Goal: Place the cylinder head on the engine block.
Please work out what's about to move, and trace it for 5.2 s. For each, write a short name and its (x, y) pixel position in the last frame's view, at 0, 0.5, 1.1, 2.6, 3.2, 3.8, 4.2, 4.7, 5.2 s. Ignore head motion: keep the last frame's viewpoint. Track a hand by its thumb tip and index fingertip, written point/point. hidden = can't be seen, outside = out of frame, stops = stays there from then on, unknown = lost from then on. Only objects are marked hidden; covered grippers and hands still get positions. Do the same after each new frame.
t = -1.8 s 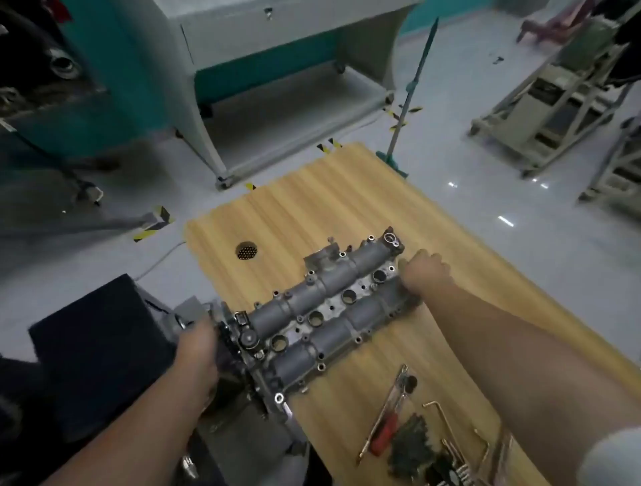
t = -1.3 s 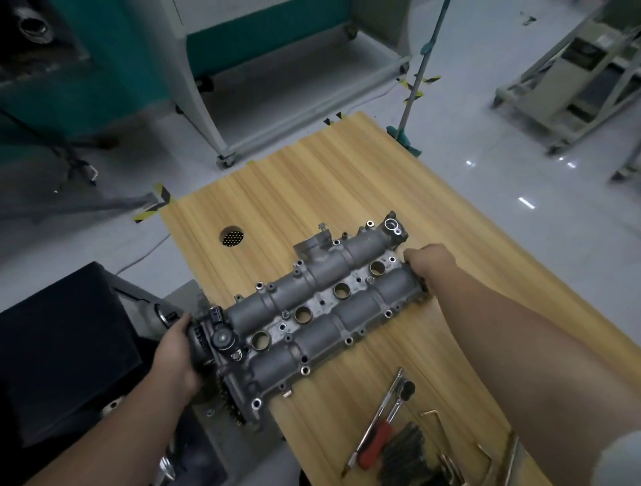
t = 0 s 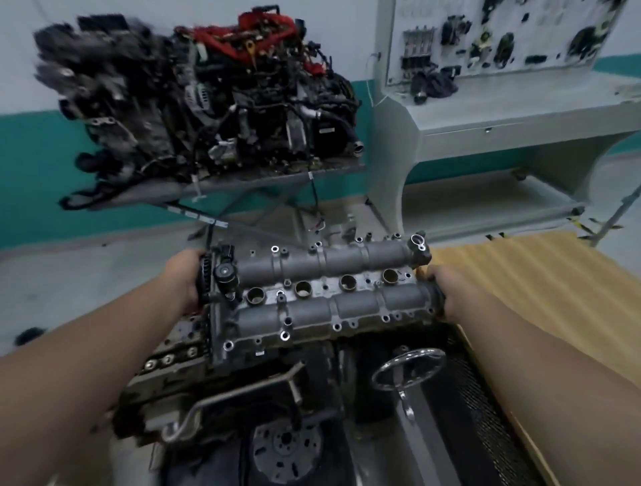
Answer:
gray aluminum cylinder head: (320, 289) (197, 304) (173, 322) (171, 328) (169, 329) (169, 329) (156, 327) (161, 324) (162, 325)
left hand: (209, 256)/(221, 258) (90, 288)/(104, 292) (74, 304)/(86, 308) (78, 313)/(86, 317) (74, 314)/(80, 318) (62, 300)/(70, 313) (189, 380)/(188, 321) (194, 365)/(188, 319) (194, 370)/(188, 323)
right hand: (422, 280)/(420, 278) (295, 286)/(297, 285) (270, 303)/(275, 304) (262, 304)/(267, 311) (262, 308)/(267, 316) (262, 310)/(270, 315) (264, 305)/(266, 312) (269, 298)/(266, 300) (267, 302)/(269, 311)

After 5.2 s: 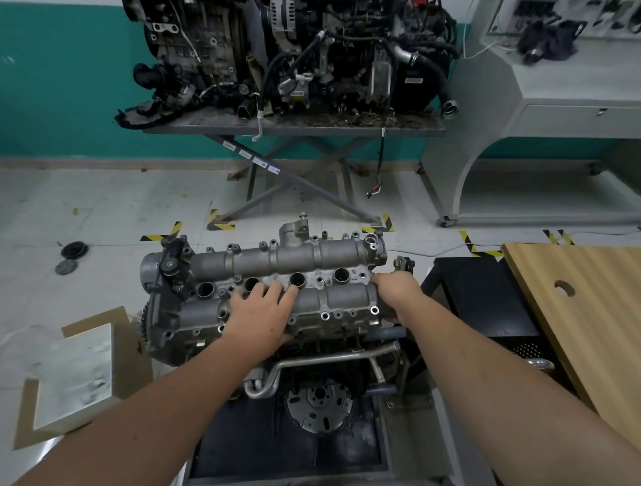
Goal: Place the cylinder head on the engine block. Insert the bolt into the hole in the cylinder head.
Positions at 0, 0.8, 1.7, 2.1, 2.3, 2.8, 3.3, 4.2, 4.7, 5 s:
gray aluminum cylinder head: (267, 286) (264, 284) (257, 286) (246, 287) (286, 284) stops
left hand: (292, 337)/(289, 286) (299, 336)/(293, 282) (299, 340)/(289, 286) (395, 321)/(374, 278) (482, 340)/(489, 309) outside outside outside outside outside
right hand: (374, 278)/(374, 288) (373, 279)/(376, 285) (376, 279)/(376, 293) (427, 281)/(422, 293) (516, 304)/(500, 319) outside outside outside outside outside

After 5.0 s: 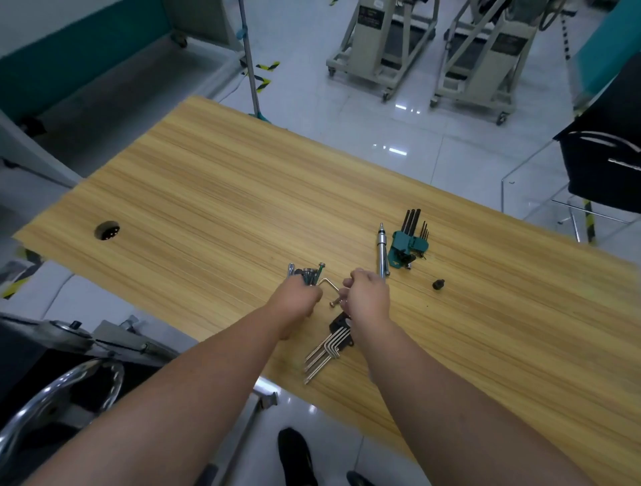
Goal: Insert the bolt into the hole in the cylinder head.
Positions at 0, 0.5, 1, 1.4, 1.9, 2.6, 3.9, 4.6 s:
bunch of long bolts: (307, 279) (277, 279) (283, 273) (286, 261) (243, 232) (37, 264) hidden hidden
left hand: (315, 296)/(311, 295) (295, 275)/(286, 291) (297, 255)/(295, 268) (300, 244)/(304, 256) (244, 215)/(250, 230) (15, 262)/(54, 253) unknown
right hand: (358, 272)/(348, 275) (338, 302)/(328, 289) (331, 274)/(322, 277) (300, 255)/(308, 258) (255, 259)/(257, 267) (19, 302)/(11, 302) unknown

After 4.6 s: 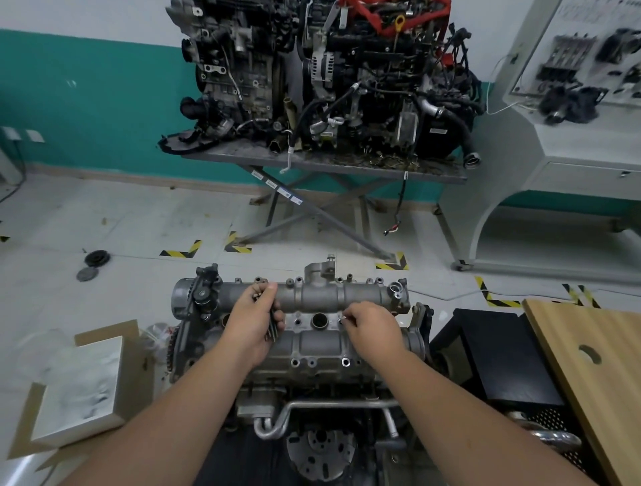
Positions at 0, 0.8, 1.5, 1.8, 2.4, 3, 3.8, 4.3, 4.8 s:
bunch of long bolts: (267, 313) (254, 294) (264, 296) (271, 298) (271, 298) (267, 298) (269, 298) (269, 294) (341, 315)
left hand: (275, 283)/(275, 289) (269, 282)/(268, 281) (276, 287)/(275, 287) (280, 291)/(278, 292) (280, 290)/(276, 290) (277, 289)/(274, 288) (280, 291)/(277, 291) (281, 287)/(277, 282) (365, 282)/(363, 292)
right hand: (344, 314)/(343, 312) (341, 316)/(342, 323) (345, 315)/(341, 316) (343, 314)/(341, 321) (360, 302)/(345, 298) (301, 312)/(297, 310) (302, 316)/(298, 325) (310, 297)/(304, 291) (360, 297)/(355, 294)

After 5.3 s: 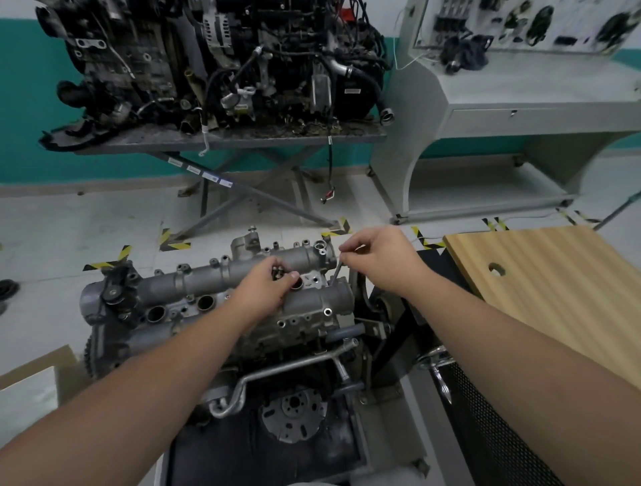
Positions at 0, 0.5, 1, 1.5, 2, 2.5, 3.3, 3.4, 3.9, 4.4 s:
bunch of long bolts: (278, 273) (275, 275) (273, 278) (276, 277) (275, 278) (276, 278) (276, 279) (275, 279) (280, 304) hidden
long steel bolt: (337, 271) (330, 297) (327, 308) (325, 307) (324, 308) (328, 310) (326, 307) stops
left hand: (295, 272)/(289, 274) (291, 273)/(287, 274) (290, 276)/(285, 277) (292, 278)/(285, 279) (291, 278)/(286, 279) (292, 277)/(286, 280) (292, 278)/(286, 279) (293, 278)/(286, 280) (295, 320)/(280, 304) (292, 318)/(275, 308)
right hand: (342, 256)/(338, 254) (333, 293)/(327, 293) (330, 303)/(326, 305) (335, 303)/(335, 312) (321, 301)/(339, 306) (340, 337)/(354, 322) (333, 303)/(341, 314) (331, 305)/(341, 316) (326, 303)/(330, 314) (320, 300)/(328, 307)

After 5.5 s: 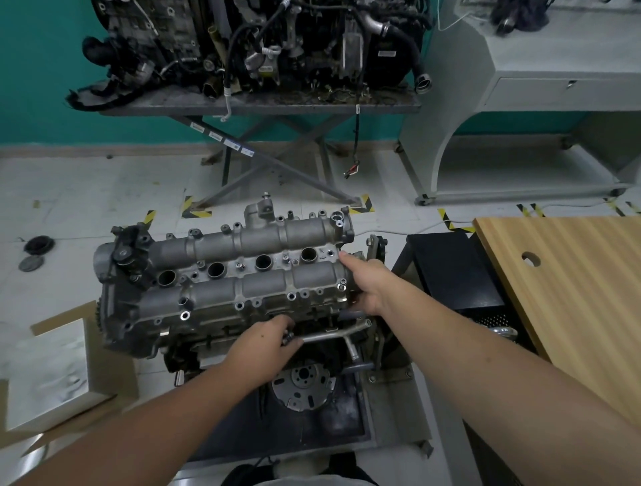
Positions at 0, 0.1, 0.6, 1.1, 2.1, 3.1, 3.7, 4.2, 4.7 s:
bunch of long bolts: (287, 337) (284, 332) (275, 329) (276, 329) (266, 336) (261, 350) (253, 349) (235, 345) (218, 357)
left hand: (302, 334)/(294, 319) (297, 329)/(287, 315) (289, 327)/(283, 319) (288, 327)/(283, 322) (274, 331)/(276, 315) (274, 353)/(273, 342) (271, 350)/(267, 347) (256, 341)/(253, 342) (215, 309)/(235, 336)
right hand: (332, 253)/(338, 270) (331, 246)/(338, 262) (326, 251)/(339, 267) (337, 245)/(345, 259) (336, 256)/(339, 270) (326, 272)/(338, 270) (335, 265)/(340, 263) (334, 272)/(348, 256) (284, 254)/(291, 263)

